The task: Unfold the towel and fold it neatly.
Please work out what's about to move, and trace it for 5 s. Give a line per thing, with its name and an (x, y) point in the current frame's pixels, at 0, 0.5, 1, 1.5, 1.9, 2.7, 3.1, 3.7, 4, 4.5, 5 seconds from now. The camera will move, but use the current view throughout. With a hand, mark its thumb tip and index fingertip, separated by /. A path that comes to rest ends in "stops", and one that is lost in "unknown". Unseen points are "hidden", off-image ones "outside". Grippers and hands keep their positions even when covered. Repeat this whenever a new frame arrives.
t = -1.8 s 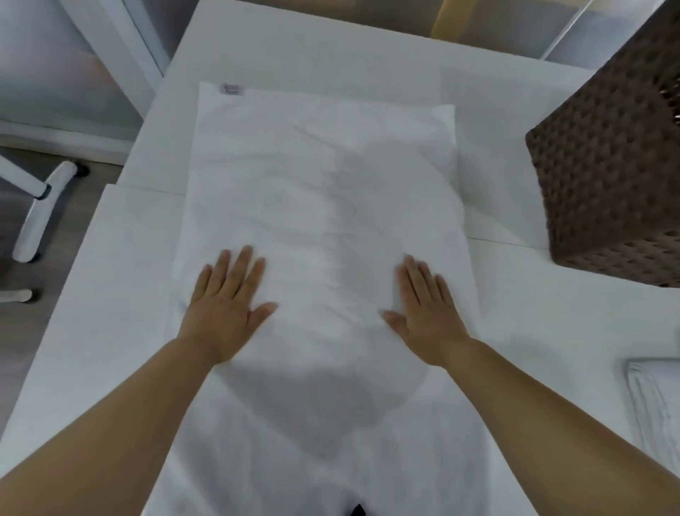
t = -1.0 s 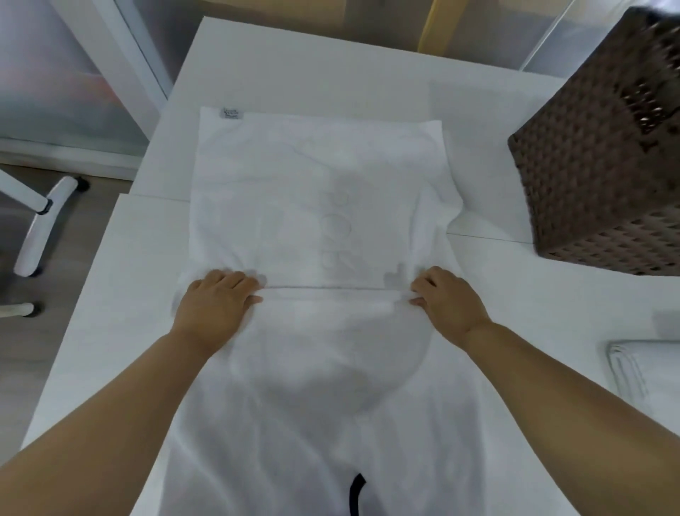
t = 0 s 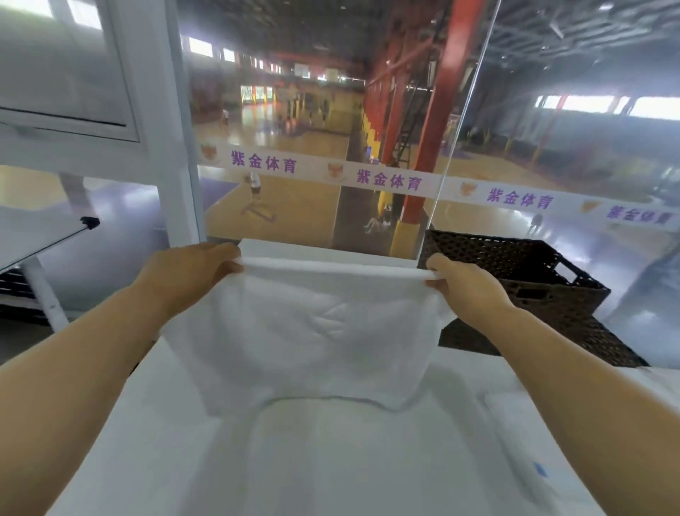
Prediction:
white towel with gray label: (324, 325) (317, 439) (299, 436) (312, 403) (308, 398) (319, 398) (317, 401) (318, 418) (316, 426) (311, 445) (317, 432)
left hand: (240, 260)/(236, 263) (226, 326)/(212, 326) (227, 355)/(235, 351) (284, 348)/(284, 347) (343, 360)/(343, 349) (346, 365)/(347, 352) (346, 365)/(346, 351) (351, 418)/(339, 412) (344, 441)/(336, 414) outside/(312, 486) outside/(280, 477)
right hand: (429, 278)/(433, 277) (439, 356)/(451, 354) (397, 358)/(393, 360) (394, 360)/(398, 363) (404, 366)/(405, 376) (405, 348)/(404, 350) (397, 354)/(406, 346) (409, 421)/(420, 423) (417, 458)/(429, 465) outside/(449, 507) outside/(403, 480)

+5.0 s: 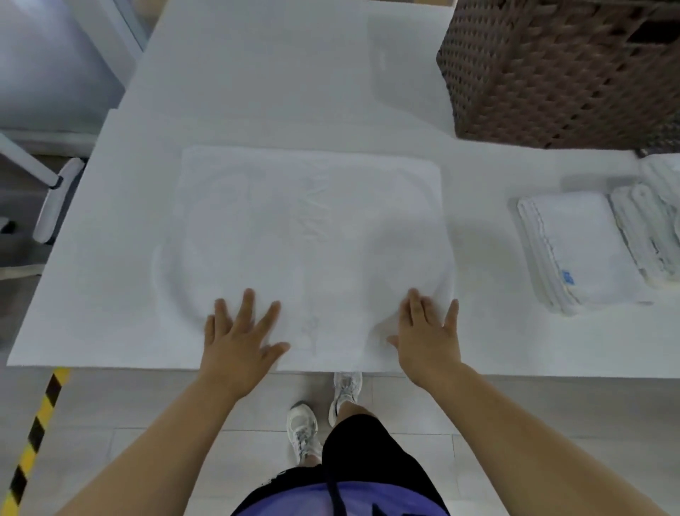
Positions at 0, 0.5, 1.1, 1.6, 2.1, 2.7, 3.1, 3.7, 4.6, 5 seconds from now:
white towel with gray label: (308, 255) (333, 206) (330, 203) (324, 209) (326, 204) (326, 199) (331, 194) (323, 189) (325, 207) (324, 203)
left hand: (285, 340)/(273, 299) (261, 274)/(241, 250) (238, 263)/(227, 256) (209, 291)/(187, 289) (283, 291)/(277, 268) (253, 276)/(265, 257) (240, 274)/(258, 258) (210, 285)/(234, 278) (246, 289)/(240, 294) (206, 321)/(219, 307)
right hand: (392, 331)/(408, 294) (414, 273)/(408, 239) (358, 291)/(349, 255) (353, 295)/(350, 260) (378, 290)/(384, 273) (378, 288)/(384, 271) (430, 270)/(412, 255) (439, 281)/(416, 276) (406, 304)/(413, 294) (430, 290)/(425, 286)

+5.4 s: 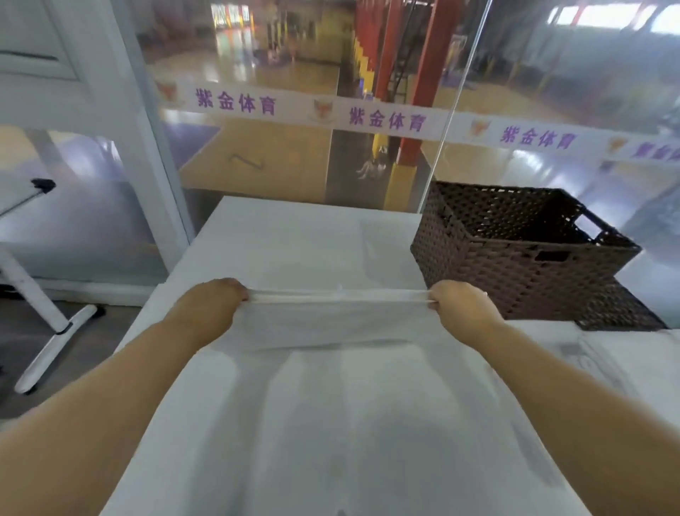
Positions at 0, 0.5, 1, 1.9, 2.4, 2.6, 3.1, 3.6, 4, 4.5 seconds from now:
white towel with gray label: (338, 317) (335, 268) (329, 224) (309, 392) (305, 403) (307, 389) (312, 362) (313, 355) (310, 358) (307, 358)
left hand: (229, 295)/(244, 296) (199, 156)/(203, 158) (211, 120)/(235, 120) (212, 468)/(232, 449) (207, 471)/(218, 474) (216, 424)/(222, 426) (243, 325)/(254, 321) (256, 312)/(262, 309) (276, 328)/(287, 316) (274, 345)/(259, 354)
right hand: (434, 296)/(437, 301) (482, 195)/(494, 187) (460, 158)/(450, 170) (393, 458)/(395, 464) (400, 483)/(398, 485) (394, 423)/(391, 422) (389, 331)/(381, 329) (382, 319)/(378, 317) (347, 359)/(354, 346) (342, 325)/(334, 307)

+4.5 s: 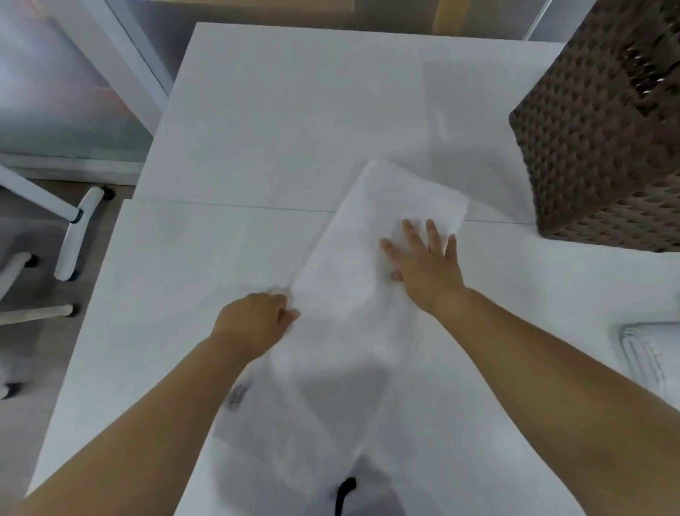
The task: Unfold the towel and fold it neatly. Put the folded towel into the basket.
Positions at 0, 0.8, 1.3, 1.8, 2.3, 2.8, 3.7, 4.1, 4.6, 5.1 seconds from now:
white towel with gray label: (345, 319) (357, 319) (354, 337) (380, 315) (393, 397) (374, 391) (440, 409) (491, 391) (508, 360) (508, 360)
dark brown woven basket: (611, 144) (611, 144) (611, 144) (611, 144) (611, 144) (611, 144) (611, 144) (611, 144) (611, 144) outside
left hand: (297, 306)/(277, 319) (322, 302)/(314, 304) (305, 334)/(302, 300) (291, 418)/(282, 387) (313, 420)/(282, 345) (338, 470)/(324, 409) (425, 484)/(431, 438) (521, 445)/(520, 408) (622, 332)/(596, 315) outside
right hand: (396, 266)/(384, 235) (408, 312)/(419, 317) (423, 340)/(447, 304) (466, 445)/(499, 425) (493, 418)/(540, 357) (432, 487)/(439, 425) (519, 511)/(531, 457) (611, 476)/(608, 422) outside outside

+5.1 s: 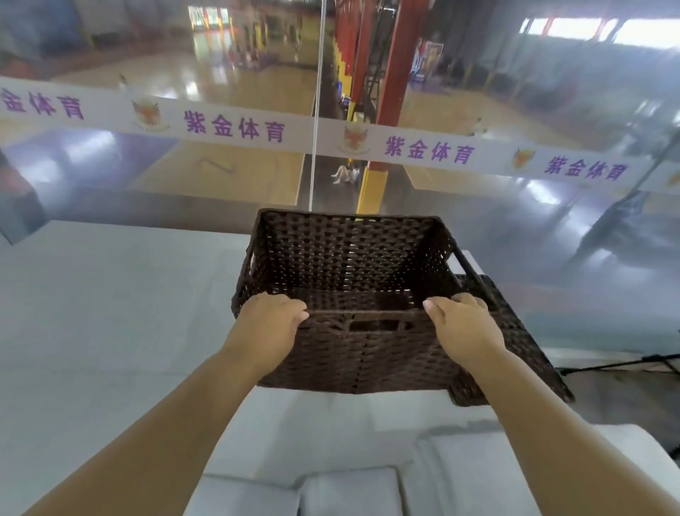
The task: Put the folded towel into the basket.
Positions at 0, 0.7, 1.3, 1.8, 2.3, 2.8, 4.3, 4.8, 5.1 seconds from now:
white towel with gray label: (246, 498) (246, 498) (246, 498) (246, 498) (246, 498) outside (54, 227) outside outside
dark brown woven basket: (359, 303) (188, 334) outside outside outside outside outside outside (60, 420)
left hand: (301, 306)/(304, 312) (38, 386)/(58, 387) outside outside outside outside outside outside outside
right hand: (431, 300)/(427, 298) (253, 324)/(270, 325) outside outside outside outside outside outside outside

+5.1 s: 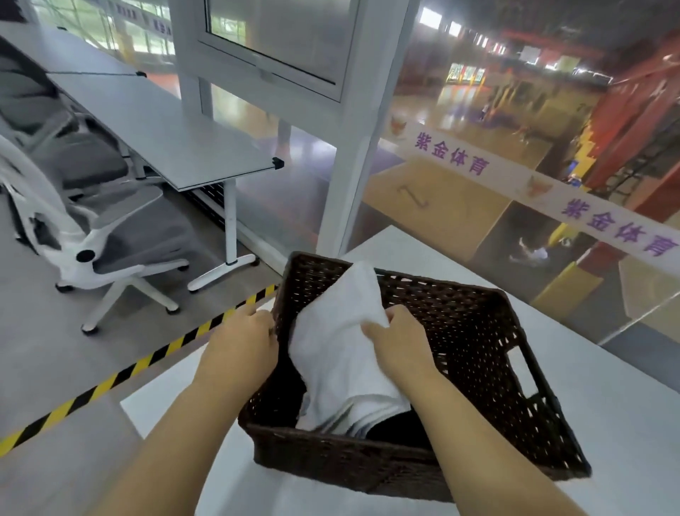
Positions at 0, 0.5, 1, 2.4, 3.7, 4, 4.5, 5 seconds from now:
white towel with gray label: (342, 356) (357, 385) stops
dark brown woven basket: (404, 388) (408, 387) (352, 373) stops
left hand: (266, 326)/(264, 338) (286, 329)/(274, 328) (437, 376)/(427, 359) outside outside outside outside outside
right hand: (365, 321)/(376, 323) (373, 369)/(379, 340) (545, 400)/(545, 357) outside outside outside outside outside

